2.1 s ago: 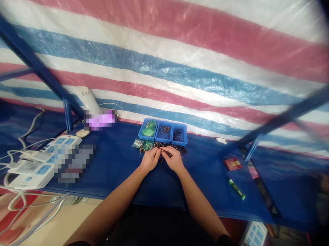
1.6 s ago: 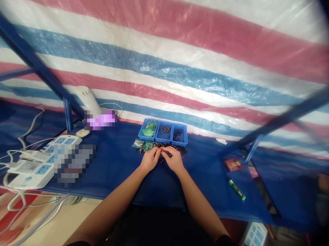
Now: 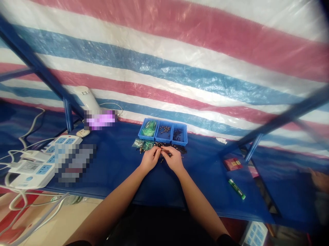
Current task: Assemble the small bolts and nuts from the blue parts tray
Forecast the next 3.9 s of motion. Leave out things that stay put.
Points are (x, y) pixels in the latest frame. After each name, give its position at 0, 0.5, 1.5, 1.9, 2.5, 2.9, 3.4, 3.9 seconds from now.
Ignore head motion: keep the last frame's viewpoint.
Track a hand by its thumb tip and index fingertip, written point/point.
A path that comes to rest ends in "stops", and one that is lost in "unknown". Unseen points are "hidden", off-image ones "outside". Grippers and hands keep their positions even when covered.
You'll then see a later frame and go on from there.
small black bolt: hidden hidden hidden hidden hidden (162, 158) (164, 148) (162, 149)
right hand: (163, 152)/(161, 148) (163, 151)/(161, 147) (163, 151)/(161, 147) (163, 151)/(161, 148) (163, 149)/(165, 137) (159, 164)/(160, 161) (167, 150)/(164, 147) (164, 152)/(161, 148)

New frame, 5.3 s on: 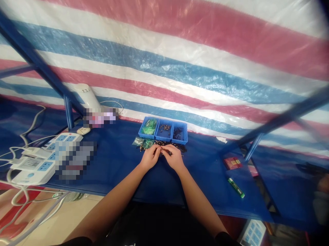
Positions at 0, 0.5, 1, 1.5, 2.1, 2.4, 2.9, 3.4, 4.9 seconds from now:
small clear bag with green contents: (138, 141) (138, 141) (138, 141) (138, 141) (138, 141) (138, 141) (138, 141) (137, 140) (162, 140)
left hand: (159, 150)/(160, 150) (160, 150)/(160, 153) (160, 149)/(160, 150) (160, 149)/(161, 149) (159, 149)/(161, 150) (160, 150)/(161, 149) (140, 140)/(131, 136) (139, 139)/(132, 135) (163, 140)/(157, 129)
right hand: (163, 151)/(160, 148) (164, 151)/(160, 147) (164, 150)/(162, 146) (164, 150)/(162, 146) (163, 150)/(162, 147) (164, 148)/(168, 136) (163, 152)/(158, 150) (164, 152)/(159, 150) (168, 141)/(167, 141)

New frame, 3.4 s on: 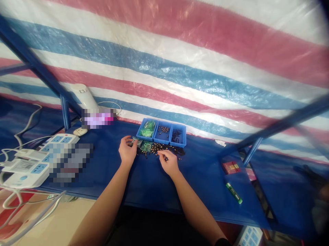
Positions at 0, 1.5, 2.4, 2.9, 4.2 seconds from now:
small clear bag with green contents: (135, 142) (160, 144) (163, 143) stops
left hand: (137, 141)/(130, 137) (161, 143)/(155, 132) (160, 143)/(159, 144) (158, 143)/(159, 144) (161, 144)/(161, 144)
right hand: (162, 155)/(157, 153) (166, 145)/(165, 144) (168, 145)/(167, 144) stops

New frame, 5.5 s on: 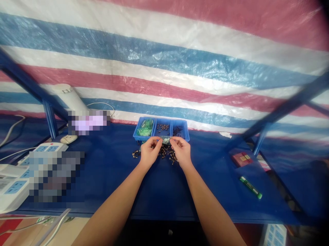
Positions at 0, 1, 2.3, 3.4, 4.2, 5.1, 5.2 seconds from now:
small clear bag with green contents: (166, 140) (166, 138) (165, 139) (143, 125) (146, 124) stops
left hand: (161, 142)/(161, 141) (161, 141)/(161, 140) (160, 141)/(161, 142) (138, 125)/(136, 123) (150, 122)/(148, 117) (137, 153)/(137, 150) (137, 151)/(137, 150)
right hand: (172, 140)/(171, 139) (171, 140)/(171, 139) (174, 139)/(172, 138) (170, 141)/(167, 141) (169, 142)/(166, 142) (164, 148)/(161, 147) (164, 148)/(161, 147)

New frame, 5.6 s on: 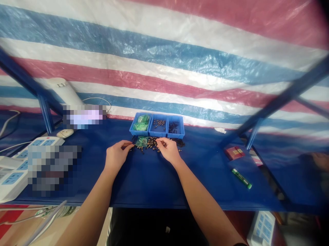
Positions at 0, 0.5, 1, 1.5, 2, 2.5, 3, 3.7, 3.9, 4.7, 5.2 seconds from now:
small black bolt: (133, 145) (158, 136) (160, 135) (160, 135) (159, 135) (158, 136) (158, 136) (159, 136) (158, 135) hidden hidden
left hand: (132, 145)/(131, 144) (158, 135)/(154, 136) (159, 136)/(159, 137) (159, 136)/(160, 139) (158, 136)/(159, 141) (158, 136)/(158, 142) (157, 136)/(158, 142) (158, 137)/(158, 143) (157, 136)/(157, 145) (152, 136)/(153, 135) (153, 137)/(155, 135)
right hand: (159, 142)/(156, 142) (159, 140)/(156, 136) (161, 139)/(159, 135) (162, 138)/(161, 135) (161, 139)/(159, 136) (160, 139)/(159, 136) (160, 140)/(158, 136) (161, 139)/(159, 136) (159, 140)/(158, 136) (162, 137)/(162, 134) (160, 146)/(157, 142)

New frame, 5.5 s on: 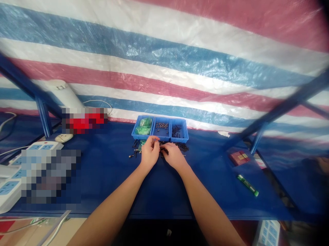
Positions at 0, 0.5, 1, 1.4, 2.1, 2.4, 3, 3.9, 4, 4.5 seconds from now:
small black bolt: hidden hidden (162, 149) (167, 140) (163, 140) stops
left hand: (157, 143)/(159, 141) (159, 143)/(161, 141) (159, 143)/(161, 142) (167, 146)/(168, 141) (161, 141)/(162, 146) (163, 142)/(163, 141) (163, 142)/(163, 142) (160, 141)/(160, 148) stops
right hand: (164, 151)/(158, 148) (164, 150)/(159, 150) (166, 149)/(160, 146) (170, 141)/(170, 139) (164, 144)/(162, 141) stops

